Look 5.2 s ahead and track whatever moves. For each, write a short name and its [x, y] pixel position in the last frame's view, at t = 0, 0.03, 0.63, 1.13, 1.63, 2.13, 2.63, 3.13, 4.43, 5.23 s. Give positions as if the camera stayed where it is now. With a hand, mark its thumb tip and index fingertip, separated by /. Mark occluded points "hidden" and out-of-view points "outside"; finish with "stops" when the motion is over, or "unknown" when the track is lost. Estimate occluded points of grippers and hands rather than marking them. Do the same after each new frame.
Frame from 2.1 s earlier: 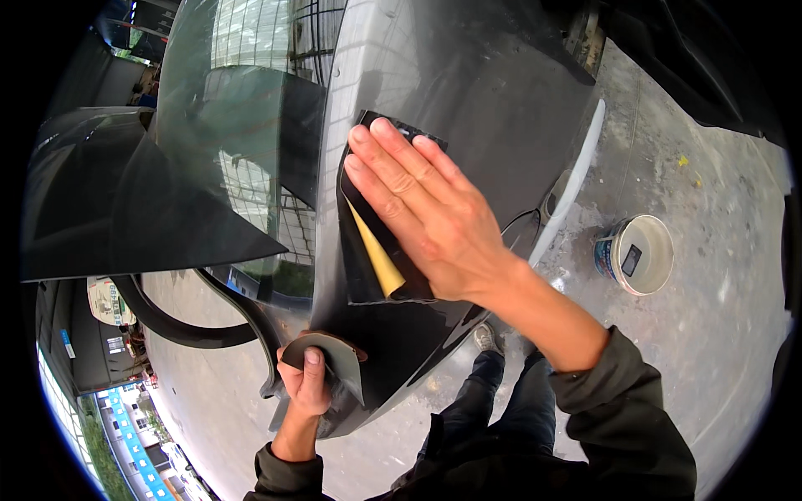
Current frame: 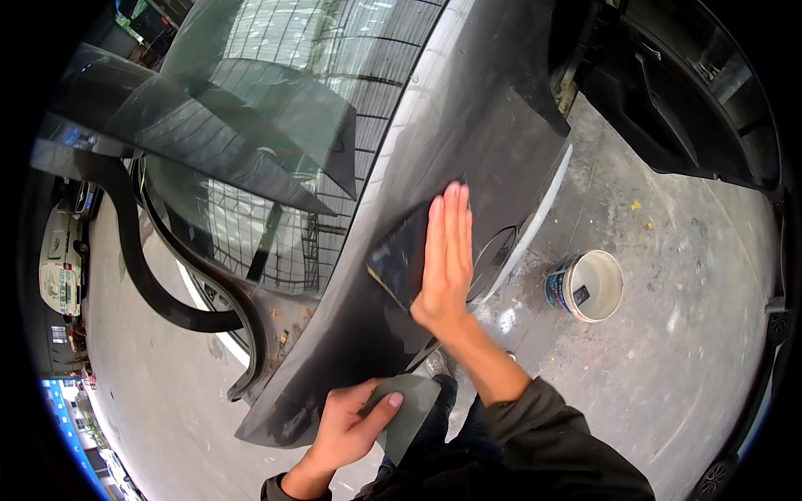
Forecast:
black sanding sheet with yellow backing: [411, 250] [409, 258] [410, 229] [417, 227] [423, 236] [430, 244] [434, 243] [427, 274] [412, 239] [419, 243]
gray-green sandpaper piece: [405, 408] [401, 413] [400, 405] [389, 407] [389, 409] [387, 408] [380, 410] [388, 374] [383, 399] [388, 410]
left hand: [397, 395]/[401, 389] [394, 397]/[398, 390] [393, 392]/[398, 389] [387, 393]/[393, 392] [387, 397]/[392, 396] [386, 396]/[392, 394] [379, 396]/[385, 396] [370, 373]/[372, 359] [362, 409]/[361, 394] [370, 410]/[369, 404]
right hand: [430, 249]/[442, 194] [429, 254]/[440, 199] [422, 232]/[401, 180] [437, 231]/[415, 176] [438, 232]/[426, 172] [442, 240]/[431, 182] [440, 247]/[432, 187] [445, 275]/[437, 215] [430, 248]/[423, 198] [424, 237]/[418, 178]

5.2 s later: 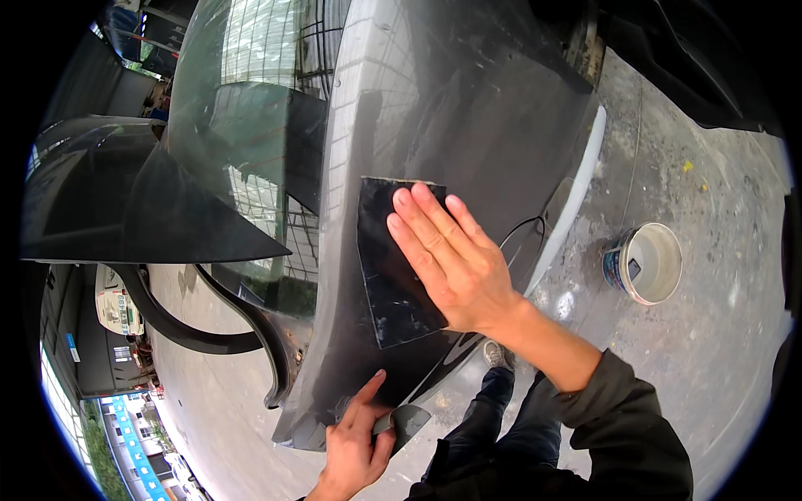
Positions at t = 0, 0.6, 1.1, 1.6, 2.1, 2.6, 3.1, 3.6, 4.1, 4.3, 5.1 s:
black sanding sheet with yellow backing: [403, 261] [399, 248] [413, 259] [377, 202] [387, 214] [388, 219] [398, 270] [602, 294] [634, 333] [637, 317] [638, 266]
gray-green sandpaper piece: [403, 423] [401, 424] [391, 426] [383, 427] [378, 429] [372, 430] [375, 428] [428, 329] [434, 281] [416, 268] [536, 370]
left hand: [384, 423]/[385, 417] [381, 427]/[383, 413] [372, 426]/[374, 415] [362, 424]/[365, 414] [357, 428]/[364, 421] [354, 425]/[357, 421] [357, 422]/[358, 414] [389, 351]/[401, 271] [388, 296]/[406, 225] [384, 294]/[395, 204] [521, 391]/[510, 373]
right hand: [414, 251]/[387, 190] [417, 259]/[398, 194] [422, 264]/[411, 200] [408, 243]/[382, 171] [420, 249]/[400, 182] [420, 246]/[404, 178] [416, 265]/[388, 208] [601, 324]/[583, 297] [640, 337]/[632, 333] [643, 320]/[637, 321] [519, 388]/[520, 366]

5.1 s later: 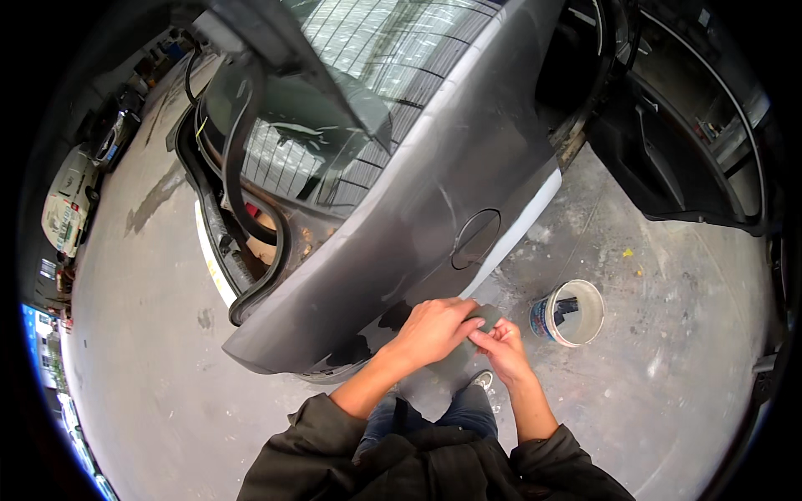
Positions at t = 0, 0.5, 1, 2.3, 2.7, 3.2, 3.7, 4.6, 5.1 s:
gray-green sandpaper piece: [485, 318] [454, 205] [476, 119] [467, 148] [480, 78] [443, 135] [452, 119] [466, 91] [429, 144]
left hand: [476, 324]/[468, 311] [348, 260]/[344, 240] [343, 284]/[332, 238] [339, 284]/[332, 236] [344, 286]/[336, 238] [346, 284]/[335, 238] [338, 279]/[328, 237] [347, 285]/[335, 240] [310, 298]/[302, 275]
right hand: [467, 338]/[469, 322] [461, 251]/[470, 218] [440, 132]/[488, 111] [445, 170]/[468, 142] [437, 105]/[463, 77] [421, 163]/[418, 136] [400, 133]/[430, 100] [446, 117]/[447, 90] [406, 179]/[405, 148]

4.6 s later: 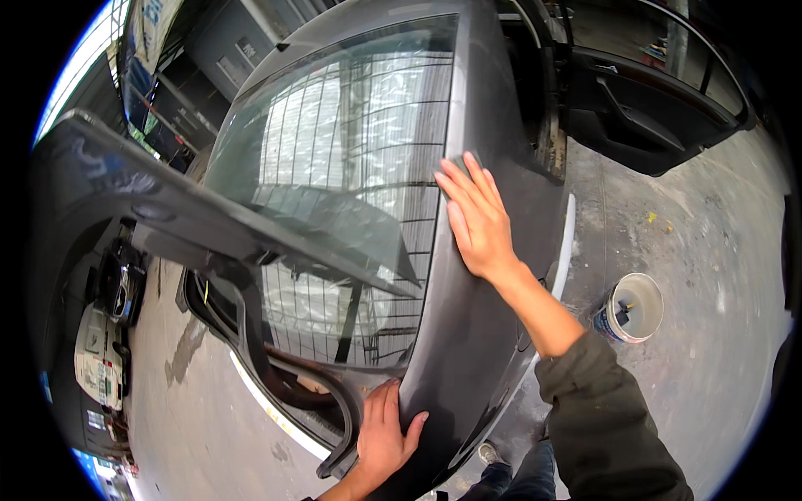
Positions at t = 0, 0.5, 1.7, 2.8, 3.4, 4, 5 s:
gray-green sandpaper piece: [461, 178] [450, 254] hidden hidden hidden hidden hidden
left hand: [426, 415]/[398, 381] [396, 438]/[378, 422] [320, 462]/[320, 459] [405, 393]/[382, 362] [400, 404]/[379, 373] [406, 403]/[383, 373] [396, 421]/[368, 397]
right hand: [453, 216]/[441, 187] [443, 298]/[428, 269] [363, 470]/[357, 438] [491, 235]/[519, 203] [474, 222]/[497, 171] [463, 153]/[501, 121] [476, 151]/[494, 102]

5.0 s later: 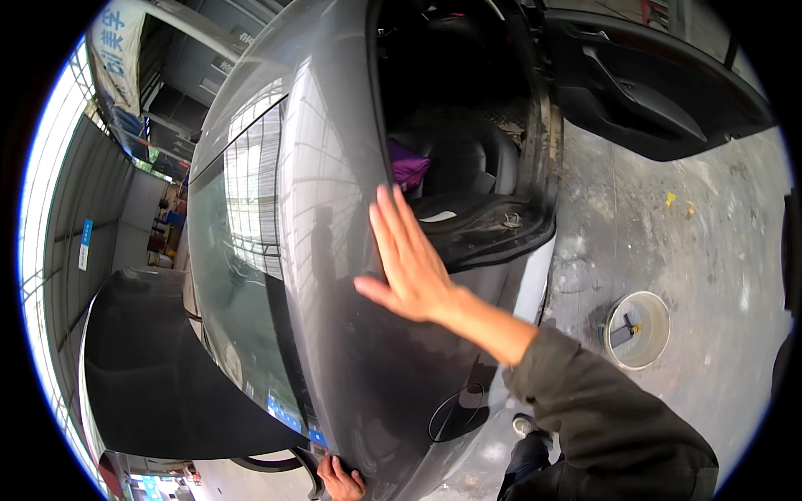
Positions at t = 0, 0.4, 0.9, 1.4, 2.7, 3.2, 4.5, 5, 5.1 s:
gray-green sandpaper piece: hidden hidden hidden hidden hidden hidden [484, 245] [439, 265] [424, 271]
left hand: [352, 474]/[328, 458] [356, 473]/[334, 459] [361, 473]/[339, 458] [365, 466]/[345, 451] [368, 457]/[348, 442] [364, 460]/[344, 446] [346, 465]/[326, 449] stops
right hand: [356, 290]/[371, 214] [385, 333]/[366, 272] [377, 350]/[356, 303] [346, 308]/[319, 268] [351, 397]/[327, 366] [345, 396]/[330, 351] [445, 282]/[473, 241] [400, 349]/[420, 301] [386, 315]/[417, 269]

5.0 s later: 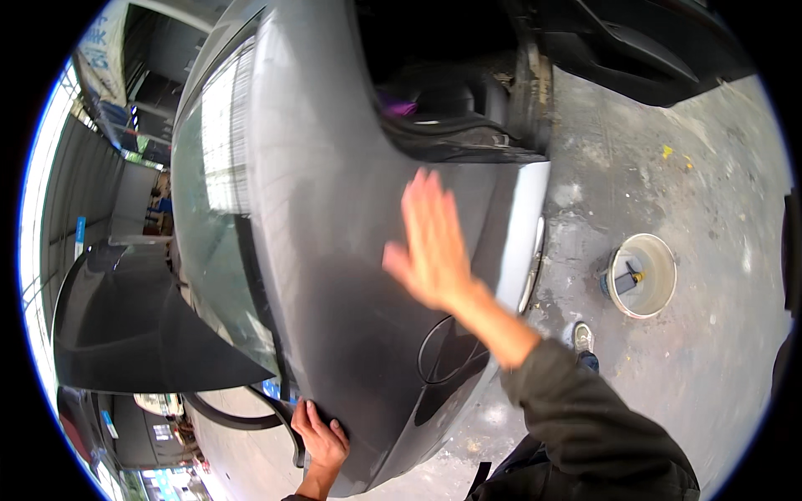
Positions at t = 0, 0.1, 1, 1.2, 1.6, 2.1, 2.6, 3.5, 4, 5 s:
gray-green sandpaper piece: [423, 162] [407, 167] [470, 199] [481, 205] [411, 368] [433, 354] [409, 376] [334, 263] [284, 170] hidden
left hand: [334, 420]/[308, 402] [335, 421]/[309, 401] [327, 420]/[303, 400] [325, 424]/[301, 404] [319, 414]/[295, 392] [317, 410]/[293, 388] [323, 410]/[297, 389] [347, 410]/[324, 389] [352, 408]/[329, 388] [328, 415]/[321, 406]
right hand: [383, 265]/[403, 204] [366, 221]/[399, 166] [408, 328]/[418, 277] [448, 228]/[484, 194] [387, 386]/[415, 352] [400, 373]/[438, 339] [366, 407]/[400, 369] [309, 213]/[311, 159] [284, 231]/[268, 192] [284, 217]/[281, 155]

